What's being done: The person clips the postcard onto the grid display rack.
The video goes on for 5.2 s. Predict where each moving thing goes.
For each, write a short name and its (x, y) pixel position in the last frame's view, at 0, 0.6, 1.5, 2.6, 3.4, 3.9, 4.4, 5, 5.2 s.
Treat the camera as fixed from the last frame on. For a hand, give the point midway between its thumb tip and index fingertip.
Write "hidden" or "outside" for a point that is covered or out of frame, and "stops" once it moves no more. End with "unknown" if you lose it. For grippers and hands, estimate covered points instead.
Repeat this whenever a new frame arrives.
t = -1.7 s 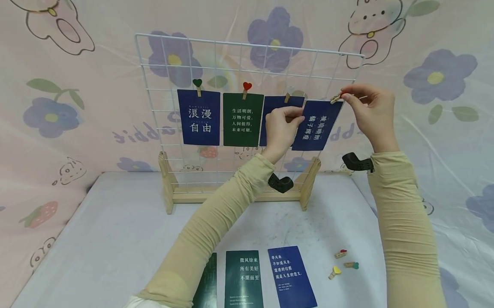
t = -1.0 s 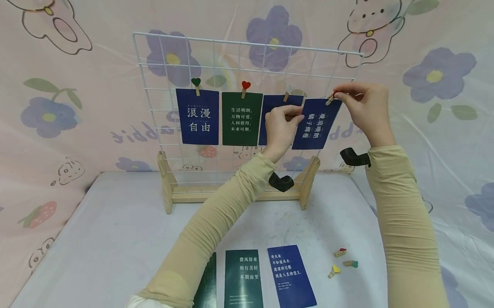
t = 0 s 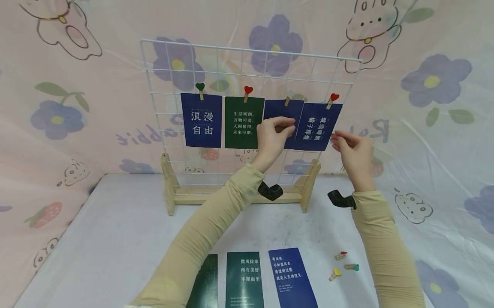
left hand: (298, 123) (279, 139) (214, 187) (186, 230) (186, 250) (188, 259) (187, 263) stops
right hand: (341, 132) (334, 146) (331, 175) (333, 212) (344, 232) (351, 234) stops

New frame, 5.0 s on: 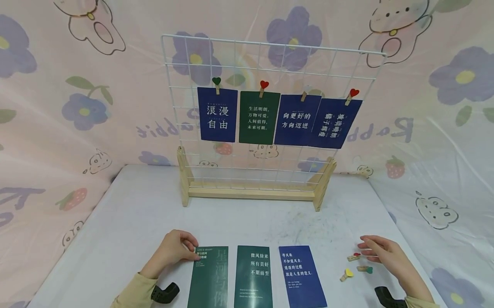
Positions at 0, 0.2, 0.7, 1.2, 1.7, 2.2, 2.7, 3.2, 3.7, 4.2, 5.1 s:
green postcard with faint large characters: (208, 276) (208, 275) (209, 272) (209, 264) (210, 250) (211, 246) (212, 245) (213, 243) (213, 240) (212, 229) (213, 204)
wooden clip with red heart: (354, 257) (354, 257) (354, 257) (354, 257) (353, 256) (351, 255) (346, 243) (336, 235) (323, 221) (313, 211) (282, 204)
left hand: (199, 255) (198, 255) (197, 250) (198, 242) (199, 233) (198, 229) (199, 228) (200, 227) (200, 223) (200, 216) (199, 192)
right hand: (367, 239) (368, 240) (370, 242) (364, 250) (357, 251) (355, 251) (352, 242) (341, 233) (328, 220) (316, 211) (285, 202)

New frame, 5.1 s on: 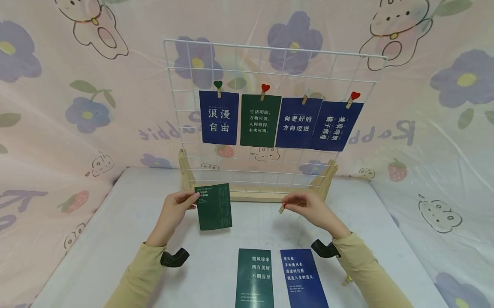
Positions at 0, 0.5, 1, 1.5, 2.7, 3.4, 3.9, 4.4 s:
green postcard with faint large characters: (214, 207) (213, 201) (214, 193) (215, 187) (219, 176) stops
wooden clip with red heart: (283, 207) (267, 201) (257, 188) (254, 176) (236, 162) (229, 156) (226, 155) (223, 156)
left hand: (200, 195) (199, 189) (201, 181) (202, 174) (207, 163) stops
right hand: (287, 205) (270, 198) (259, 187) (257, 175) (240, 158) (233, 152) (228, 151) (224, 152)

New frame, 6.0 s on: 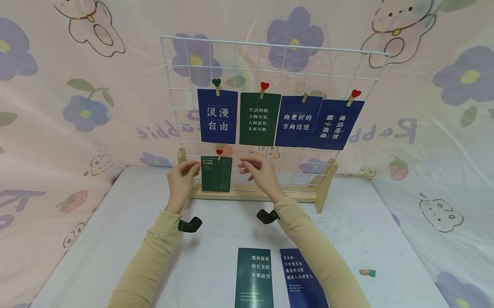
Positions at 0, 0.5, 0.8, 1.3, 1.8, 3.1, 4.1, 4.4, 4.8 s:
left hand: (200, 163) (204, 174) (212, 189) (222, 208) (232, 229) (242, 250) (244, 253) stops
right hand: (243, 161) (263, 168) (280, 178) (305, 197) (335, 214) (381, 255) (379, 264) stops

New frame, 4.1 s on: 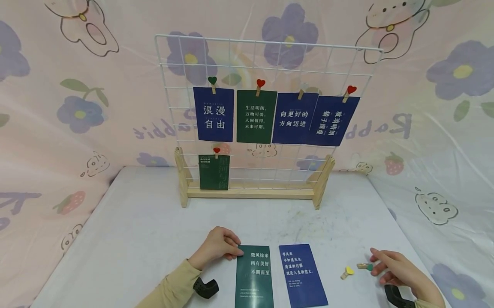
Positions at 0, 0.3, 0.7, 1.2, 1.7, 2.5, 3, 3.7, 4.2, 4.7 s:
teal-green postcard with white text: (254, 275) (255, 277) (255, 277) (255, 277) (253, 271) (245, 238) (242, 235) stops
wooden clip with teal heart: (365, 266) (365, 266) (365, 266) (365, 266) (365, 266) (363, 265) (360, 265) (355, 250) (344, 231) (336, 222)
left hand: (243, 251) (242, 252) (242, 252) (241, 253) (240, 245) (232, 219) (230, 217) stops
right hand: (376, 259) (375, 258) (375, 259) (375, 258) (375, 258) (372, 262) (367, 264) (362, 250) (351, 230) (342, 218)

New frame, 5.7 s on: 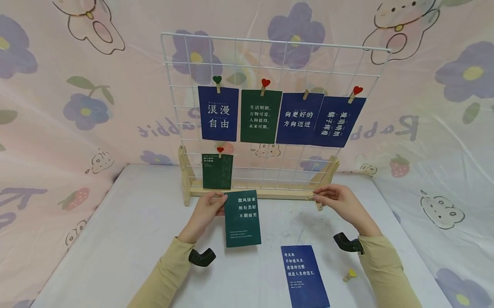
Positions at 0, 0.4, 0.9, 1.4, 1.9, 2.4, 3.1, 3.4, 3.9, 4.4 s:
teal-green postcard with white text: (242, 218) (246, 210) (250, 198) (252, 187) (254, 180) (254, 178) (253, 175) stops
wooden clip with teal heart: (313, 198) (302, 193) (290, 184) (280, 177) (276, 165) (271, 161) (267, 156) (265, 155) (260, 154) (258, 154)
left hand: (228, 198) (232, 191) (238, 180) (242, 170) (244, 164) (245, 161) (244, 159) stops
right hand: (317, 196) (307, 191) (293, 182) (285, 175) (280, 163) (276, 157) (272, 151) (270, 151) (264, 151) (261, 151)

